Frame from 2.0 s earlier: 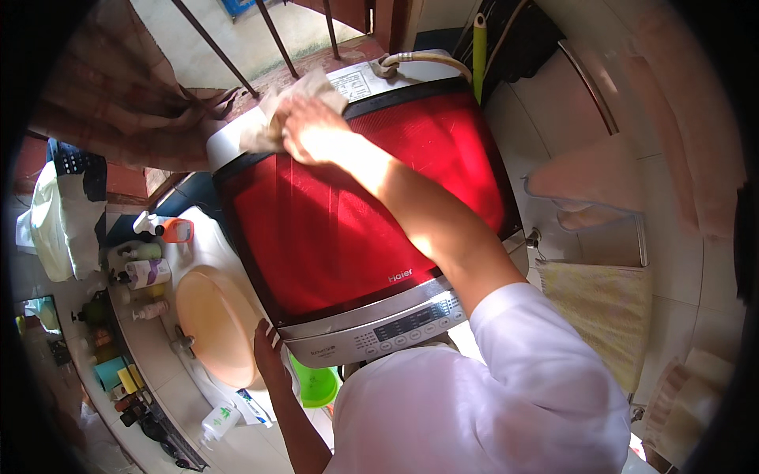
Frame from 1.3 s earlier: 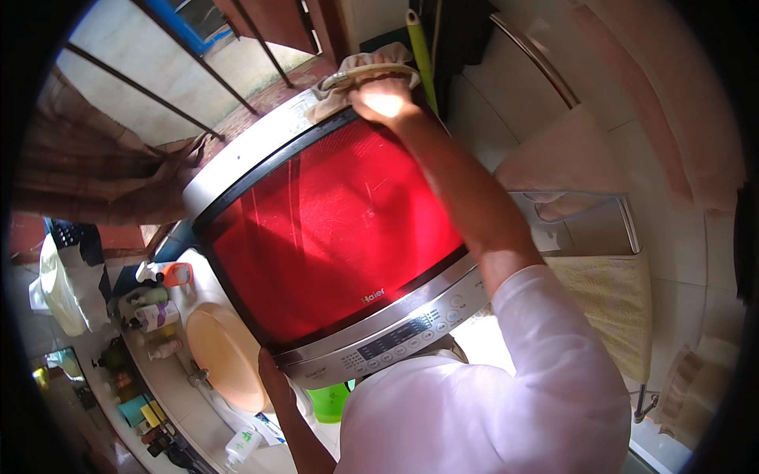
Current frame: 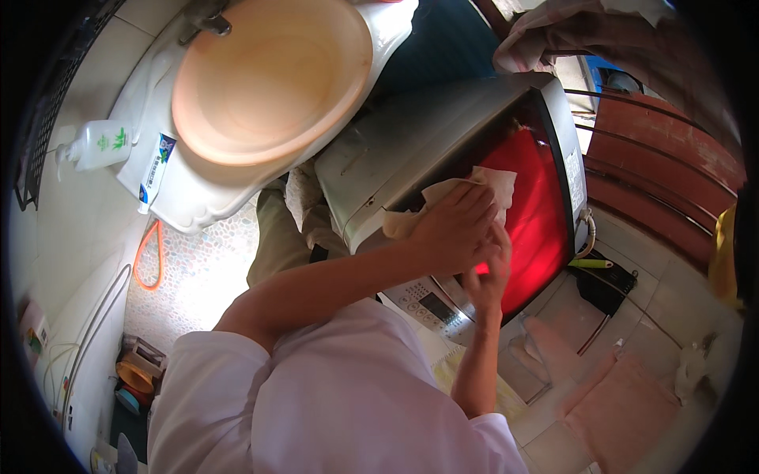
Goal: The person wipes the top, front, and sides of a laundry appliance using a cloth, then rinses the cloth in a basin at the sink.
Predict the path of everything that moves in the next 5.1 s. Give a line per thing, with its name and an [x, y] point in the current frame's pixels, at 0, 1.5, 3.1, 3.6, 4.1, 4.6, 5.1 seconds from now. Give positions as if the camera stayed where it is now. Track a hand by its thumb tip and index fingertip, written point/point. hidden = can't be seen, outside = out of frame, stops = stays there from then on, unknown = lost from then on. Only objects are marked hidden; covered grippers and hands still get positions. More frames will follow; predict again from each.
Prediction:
beige cleaning cloth: [465, 197] [466, 87] [415, 182] [385, 149] [362, 138] [347, 195] [333, 198]
left hand: [488, 240]/[496, 206] [476, 115]/[477, 105] [402, 193]/[403, 160] [368, 163]/[369, 168] [367, 149]/[370, 143] [353, 230]/[353, 203] [320, 155]/[348, 166]
right hand: [473, 256]/[488, 226] [476, 272]/[509, 252] [477, 274]/[511, 257] [479, 259]/[507, 241] [490, 266]/[514, 246] [491, 266]/[518, 247] [481, 260]/[508, 243]

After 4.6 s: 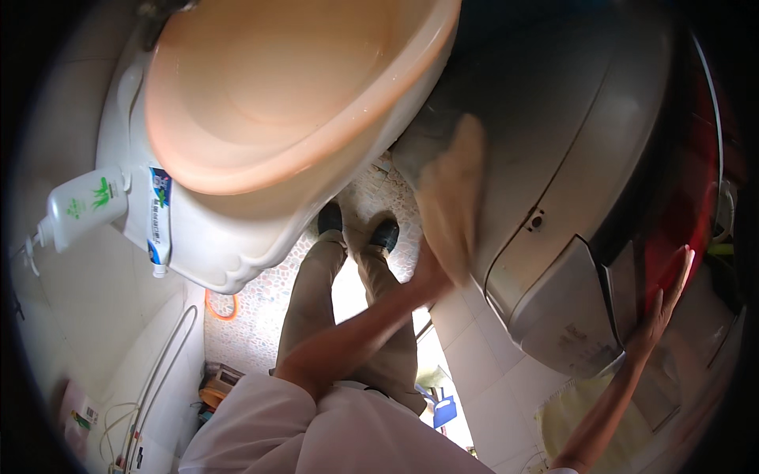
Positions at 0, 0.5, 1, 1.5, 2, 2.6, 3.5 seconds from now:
beige cleaning cloth: [453, 196] [463, 234] [430, 303] [603, 372] [597, 338] [600, 327] [526, 377]
left hand: [471, 247]/[465, 208] [414, 136]/[484, 154] [424, 354]/[444, 331] [381, 383]/[375, 368] [290, 366]/[280, 358] [300, 415]/[289, 407] [456, 392]/[480, 374]
right hand: [663, 285]/[688, 250] [649, 275]/[679, 246] [573, 377]/[621, 360] [577, 384]/[603, 357] [559, 355]/[583, 329] [555, 329]/[601, 307] [535, 385]/[551, 374]

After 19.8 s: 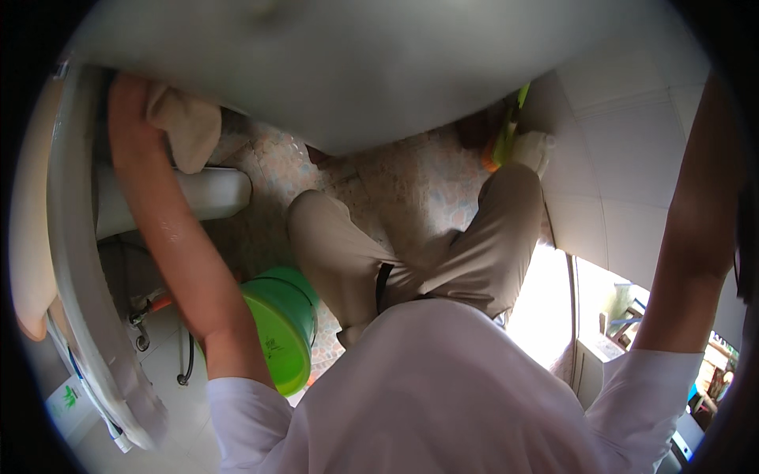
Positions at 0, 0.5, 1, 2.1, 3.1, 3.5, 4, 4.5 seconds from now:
beige cleaning cloth: [187, 124] [325, 154] [399, 132] [597, 4] [636, 26] outside outside [630, 41]
left hand: [125, 56]/[138, 43] [278, 127]/[285, 116] [354, 114]/[368, 103] unknown

